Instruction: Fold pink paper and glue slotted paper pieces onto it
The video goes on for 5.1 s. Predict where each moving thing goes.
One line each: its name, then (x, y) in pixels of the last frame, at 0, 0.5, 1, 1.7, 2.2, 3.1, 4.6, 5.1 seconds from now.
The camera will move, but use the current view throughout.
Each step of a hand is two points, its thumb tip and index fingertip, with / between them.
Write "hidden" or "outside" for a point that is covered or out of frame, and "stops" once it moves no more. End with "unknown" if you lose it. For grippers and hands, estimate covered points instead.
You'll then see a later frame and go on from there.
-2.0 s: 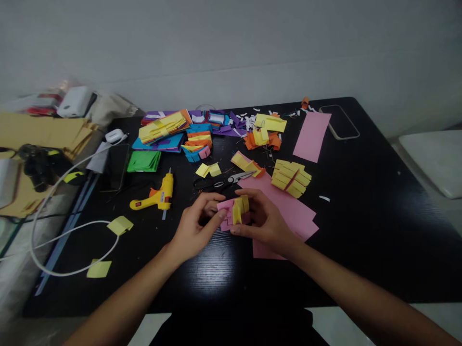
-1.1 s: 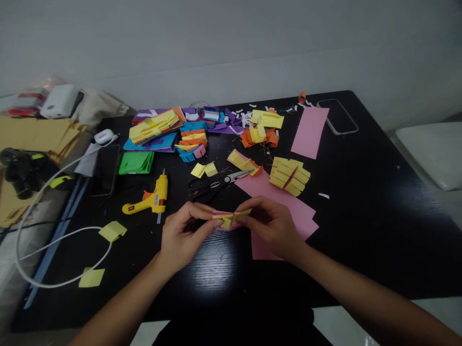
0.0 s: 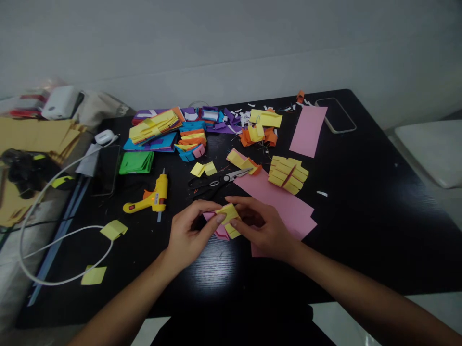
folded pink paper with yellow slotted piece: (224, 222) (228, 218) (225, 221) (227, 217) (229, 218) (231, 212) (228, 223) (225, 222)
yellow hot glue gun: (156, 196) (156, 196) (157, 197) (181, 220) (188, 221) (184, 219) (173, 194) (173, 194)
left hand: (221, 216)/(222, 210) (143, 200)/(147, 184) (149, 204)/(151, 194) (189, 225)/(193, 216) (194, 228)/(195, 222) (189, 223)/(190, 222) (219, 220)/(218, 221) (223, 220)/(221, 219)
right hand: (230, 224)/(224, 201) (233, 218)/(233, 206) (230, 220)/(229, 207) (230, 219)/(228, 211) (231, 221)/(227, 213) (235, 215)/(232, 209) (227, 231)/(228, 213) (229, 222)/(230, 214)

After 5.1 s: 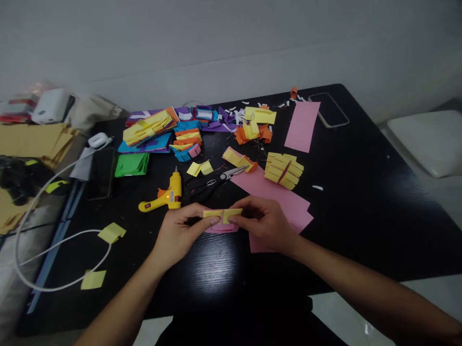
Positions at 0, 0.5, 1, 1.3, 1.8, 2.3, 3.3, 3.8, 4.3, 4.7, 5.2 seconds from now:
folded pink paper with yellow slotted piece: (222, 219) (222, 219) (222, 215) (225, 232) (234, 211) (234, 209) (235, 207) (238, 204) (240, 201) stops
yellow hot glue gun: (170, 194) (170, 194) (170, 194) (170, 194) (171, 193) (166, 185) (192, 210) (188, 207) (169, 196) (160, 186) (168, 184)
left hand: (220, 218)/(219, 217) (219, 215)/(217, 215) (213, 206)/(215, 204) (217, 211)/(219, 213) (153, 202)/(157, 184) (165, 200)/(162, 186) (196, 215)/(191, 223) (190, 212)/(183, 224) (175, 201)/(171, 198) (153, 195)/(152, 185) (158, 176)/(158, 167)
right hand: (226, 219)/(227, 211) (227, 219)/(228, 212) (228, 222)/(225, 200) (224, 232)/(222, 210) (236, 214)/(235, 201) (234, 203)/(233, 197) (232, 203)/(231, 200) (235, 199)/(234, 197) (239, 195)/(239, 192) (237, 196)/(238, 194) (240, 192)/(241, 197)

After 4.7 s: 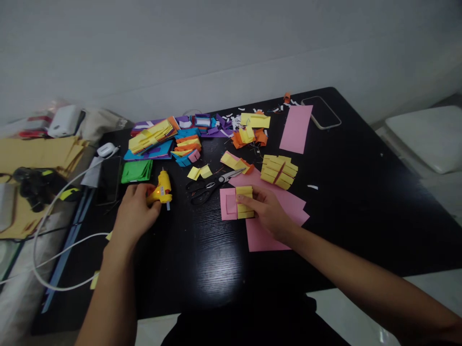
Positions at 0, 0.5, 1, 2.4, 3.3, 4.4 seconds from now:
folded pink paper with yellow slotted piece: (237, 203) (236, 201) (234, 201) (236, 206) (237, 207) (239, 216)
pink and blue slotted paper piece: (188, 158) (188, 158) (191, 156) (218, 208) (219, 208) (225, 215)
left hand: (156, 199)/(156, 189) (161, 181)/(161, 173) (189, 159)/(187, 157) (215, 206)/(212, 209) (218, 206)/(215, 209) (218, 212)/(219, 198)
right hand: (233, 197)/(235, 195) (236, 193)/(237, 198) (235, 201)/(231, 196) (233, 205)/(230, 200) (230, 211)/(229, 200) (226, 214)/(230, 205)

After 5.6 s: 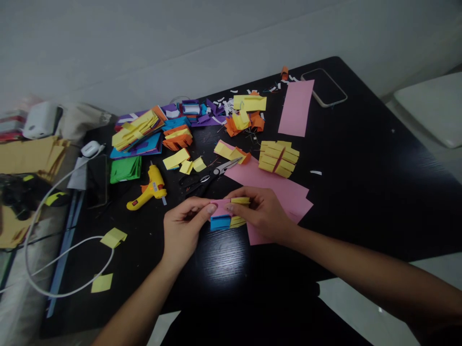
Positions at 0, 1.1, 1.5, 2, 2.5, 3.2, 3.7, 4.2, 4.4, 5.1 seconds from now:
folded pink paper with yellow slotted piece: (237, 213) (237, 216) (232, 216) (229, 214) (230, 213) (225, 217) (228, 196) stops
yellow hot glue gun: (153, 187) (153, 187) (153, 187) (153, 187) (153, 187) (153, 187) (154, 185) (162, 204) (177, 221) (182, 218)
pink and blue slotted paper piece: (220, 215) (222, 218) (221, 213) (221, 201) (223, 200) (222, 201) (230, 179) stops
left hand: (216, 205)/(214, 203) (218, 207)/(218, 201) (221, 208)/(220, 211) (212, 208)/(215, 200) (215, 209)/(216, 204) (205, 205)/(205, 197) (152, 198)/(147, 183) (168, 210)/(166, 201) (187, 223)/(187, 216) (192, 220)/(187, 221)
right hand: (221, 212)/(224, 203) (220, 211)/(224, 202) (220, 212)/(227, 198) (227, 196)/(237, 188) (226, 202)/(228, 193) (221, 216)/(225, 202) (230, 189)/(234, 179) stops

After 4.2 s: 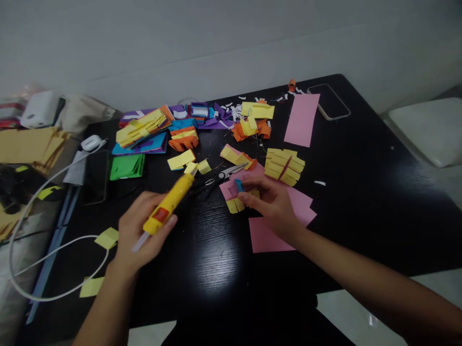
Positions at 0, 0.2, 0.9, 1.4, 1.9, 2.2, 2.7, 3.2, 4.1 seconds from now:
folded pink paper with yellow slotted piece: (235, 202) (235, 202) (237, 202) (235, 205) (235, 209) (238, 212) (234, 219) (232, 221) (232, 216)
yellow hot glue gun: (167, 206) (182, 224) (187, 221) (181, 216) (152, 190) (156, 191) stops
pink and blue slotted paper piece: (238, 185) (238, 185) (239, 185) (236, 188) (236, 190) (236, 197) (229, 203) (227, 205) (227, 200)
left hand: (172, 212)/(171, 202) (192, 227)/(192, 220) (196, 224)/(191, 224) (191, 218)/(185, 220) (146, 203)/(148, 190) (149, 202)/(153, 188) (230, 212)/(225, 212) (223, 211)/(220, 211) (226, 210)/(220, 206)
right hand: (237, 195)/(240, 184) (237, 196)/(239, 185) (237, 197)/(241, 185) (236, 199)/(239, 189) (236, 204)/(238, 190) (238, 200)/(242, 197) (230, 213)/(241, 198) (228, 210)/(235, 205) (231, 209)/(232, 201)

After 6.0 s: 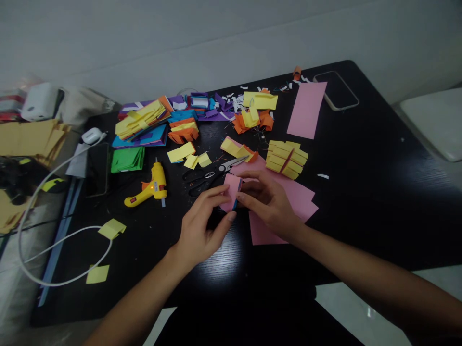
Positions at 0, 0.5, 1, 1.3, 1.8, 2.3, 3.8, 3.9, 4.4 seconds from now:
folded pink paper with yellow slotted piece: (230, 192) (230, 192) (230, 192) (231, 193) (231, 193) (227, 192) (237, 216) stops
pink and blue slotted paper piece: (236, 202) (235, 202) (236, 200) (234, 207) (230, 203) (227, 200) (222, 215) stops
left hand: (231, 213)/(232, 202) (230, 212)/(230, 201) (230, 211)/(232, 202) (232, 212)/(235, 202) (229, 208)/(231, 201) (221, 207)/(224, 194) (222, 215)/(219, 210) stops
right hand: (234, 196)/(237, 178) (233, 198)/(235, 178) (234, 196)/(237, 178) (234, 203)/(240, 182) (234, 208)/(236, 186) (232, 207)/(227, 190) (222, 240)/(215, 195) (221, 239)/(215, 192) (224, 234)/(217, 196)

